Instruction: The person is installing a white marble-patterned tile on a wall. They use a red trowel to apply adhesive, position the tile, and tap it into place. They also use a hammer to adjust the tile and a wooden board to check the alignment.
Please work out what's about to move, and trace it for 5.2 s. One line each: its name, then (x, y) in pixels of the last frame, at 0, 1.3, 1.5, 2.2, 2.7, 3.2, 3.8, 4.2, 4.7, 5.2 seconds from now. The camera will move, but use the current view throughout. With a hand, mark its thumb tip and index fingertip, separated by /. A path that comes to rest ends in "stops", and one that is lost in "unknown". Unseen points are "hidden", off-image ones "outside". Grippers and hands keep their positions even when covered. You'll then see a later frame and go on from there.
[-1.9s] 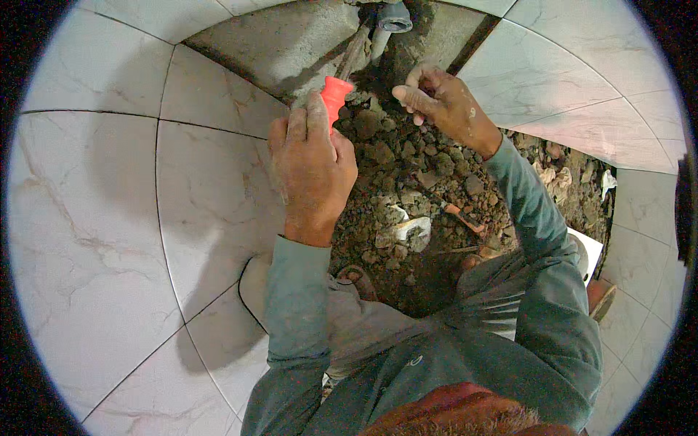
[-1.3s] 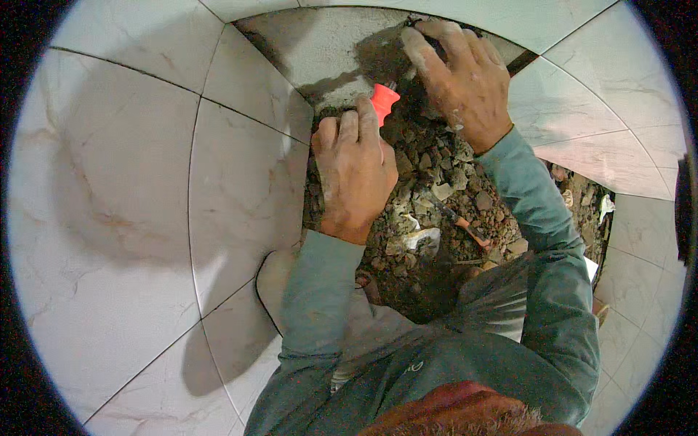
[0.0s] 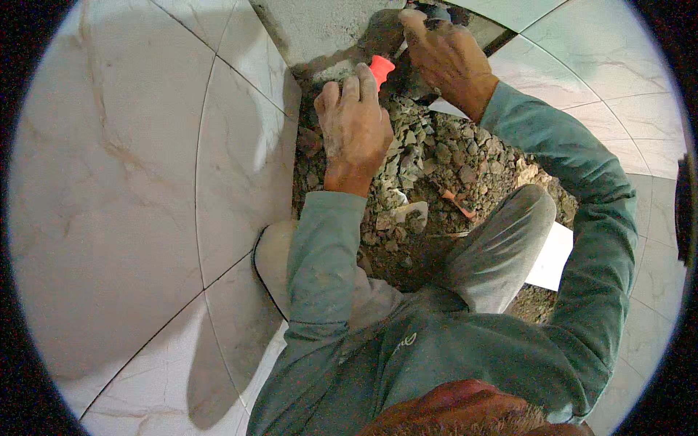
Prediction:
red-handled chisel: (380, 70) (393, 77) (399, 77) (397, 150) (378, 177) (361, 199) (391, 176) stops
white marble-patterned tile with a hole: (552, 257) (552, 257) (552, 257) (552, 257) (552, 257) (552, 257) (569, 243) (606, 240) (563, 103) (417, 46)
left hand: (372, 104)/(363, 67) (386, 111)/(366, 89) (389, 109)/(372, 96) (386, 171)/(375, 159) (356, 189)/(349, 177) (328, 186)/(320, 182) (333, 181)/(331, 171) (422, 197)/(418, 191) (457, 137)/(450, 129) (346, 91)/(353, 85)
right hand: (421, 49)/(418, 36) (413, 54)/(408, 9) (408, 50)/(407, 13) (418, 94)/(427, 84) (547, 212)/(547, 213) (527, 276)/(520, 278) (559, 263)/(553, 258) (594, 275)/(593, 270) (608, 135)/(595, 115) (502, 75)/(497, 57)

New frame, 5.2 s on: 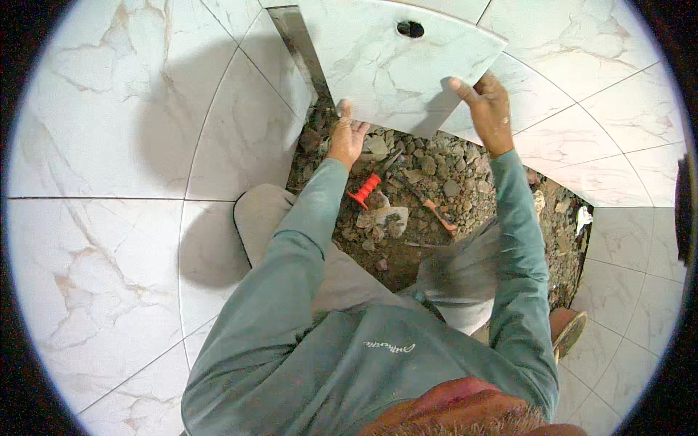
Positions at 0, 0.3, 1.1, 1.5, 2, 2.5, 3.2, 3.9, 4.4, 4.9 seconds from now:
left hand: (342, 102)/(354, 101) (346, 98)/(356, 101) (353, 96)/(348, 100) (356, 96)/(345, 95) (361, 104)/(352, 103) (365, 106)/(354, 104) (359, 105)/(348, 105) (369, 103)/(353, 100) stops
right hand: (451, 79)/(454, 68) (443, 78)/(447, 71) (441, 70)/(461, 83) (451, 69)/(466, 78) (445, 73)/(462, 85) (468, 78)/(469, 82) (454, 58)/(461, 64) (450, 48)/(459, 67) (448, 53)/(458, 66) (444, 52)/(454, 62)

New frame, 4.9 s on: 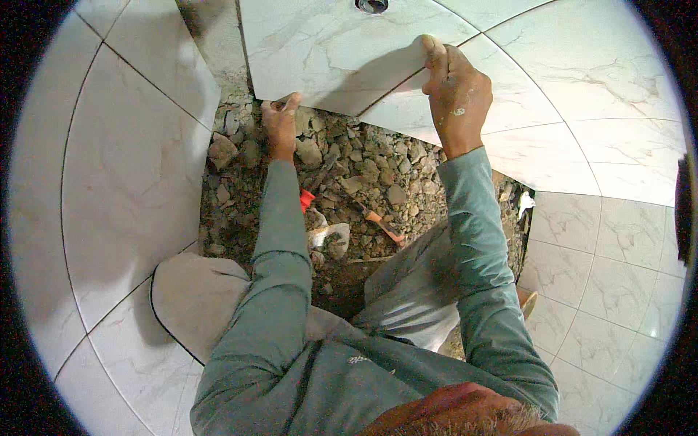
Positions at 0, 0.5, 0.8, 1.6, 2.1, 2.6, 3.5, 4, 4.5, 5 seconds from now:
white marble-patterned tile with a hole: (340, 46) (351, 49) (352, 50) (332, 51) (338, 101) (370, 55) (384, 52) (379, 55) (371, 57) (371, 56)
left hand: (299, 98)/(281, 95) (305, 96)/(290, 95) (308, 100)/(286, 99) (294, 100)/(279, 96) (296, 98)/(291, 103) (311, 96)/(293, 97) (308, 97)/(291, 97) (312, 87)/(284, 98) (300, 81)/(259, 75) (302, 79)/(259, 77)
right hand: (429, 46)/(433, 57) (437, 48)/(441, 58) (434, 46)/(437, 60) (414, 59)/(424, 65) (412, 63)/(419, 68) (413, 70)/(418, 69) (415, 65)/(419, 77) (412, 69)/(418, 77) (445, 50)/(450, 67) (448, 53)/(453, 74)

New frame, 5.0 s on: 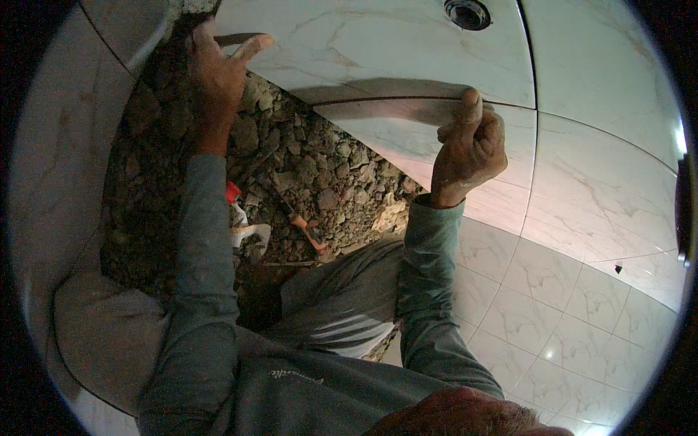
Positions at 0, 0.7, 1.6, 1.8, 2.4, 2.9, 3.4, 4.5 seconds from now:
white marble-patterned tile with a hole: (376, 46) (385, 56) (265, 155) (266, 160) (236, 115) (388, 244) (485, 309) (410, 224)
left hand: (268, 39)/(215, 20) (236, 3)/(227, 1) (159, 120)/(170, 90) (158, 145)/(170, 92) (159, 73)/(156, 69) (286, 104)/(265, 83) (417, 27)/(369, 11) (421, 2)/outside
right hand: (473, 90)/(461, 109) (467, 101)/(455, 109) (430, 38)/(441, 30) (433, 9)/(444, 23) (414, 10)/(421, 22) (389, 254)/(377, 185) (501, 273)/(520, 243) (454, 191)/(460, 178)

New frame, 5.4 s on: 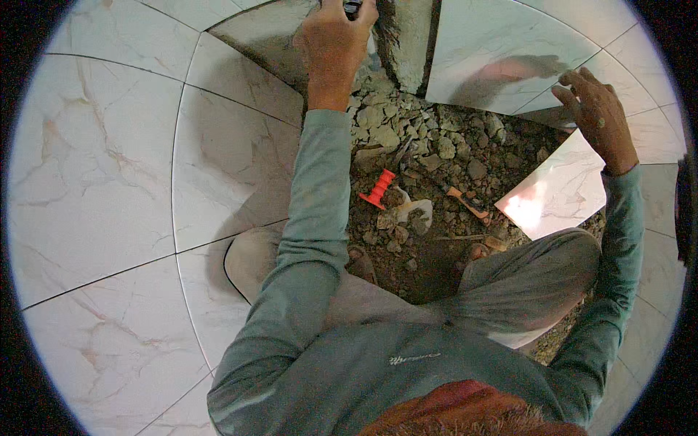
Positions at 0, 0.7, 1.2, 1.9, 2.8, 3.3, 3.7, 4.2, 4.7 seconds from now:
white marble-patterned tile with a hole: (558, 190) (558, 190) (558, 190) (587, 167) (372, 50) (369, 49) (387, 43) (389, 41) (382, 38)
left hand: outside/(337, 1) (345, 36)/(346, 36) (450, 149)/(439, 141) (508, 196)/(510, 172) (306, 69)/(299, 70) (364, 97)/(381, 96) (381, 90)/(387, 88) (374, 85)/(388, 86) (374, 86)/(385, 100)
right hand: (568, 94)/(566, 81) (628, 113)/(627, 99) (624, 171)/(615, 170) (655, 171)/(668, 151) (435, 15)/(433, 9) (418, 1)/outside outside outside outside

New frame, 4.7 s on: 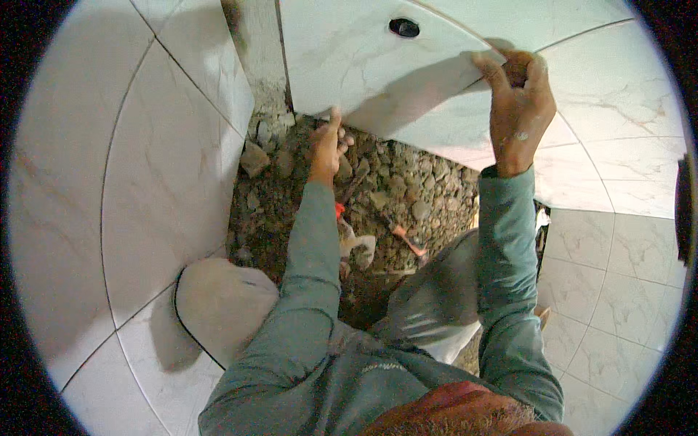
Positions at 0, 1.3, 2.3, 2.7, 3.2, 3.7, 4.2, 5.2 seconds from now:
white marble-patterned tile with a hole: (376, 65) (375, 71) (371, 73) (379, 71) (378, 72) (392, 71) (420, 72) (402, 75)
left hand: (335, 110)/(339, 126) (337, 121)/(333, 120) (343, 115)/(320, 117) (334, 111)/(318, 113) (338, 111)/(322, 113) (342, 111)/(317, 111) (347, 113)/(315, 111) (337, 113)/(321, 111)
right hand: (480, 58)/(505, 56) (483, 62)/(503, 81) (463, 56)/(481, 61) (459, 55)/(483, 64) (450, 59)/(469, 62) (435, 62)/(452, 65) (443, 68)/(458, 72) (424, 73)/(442, 75)

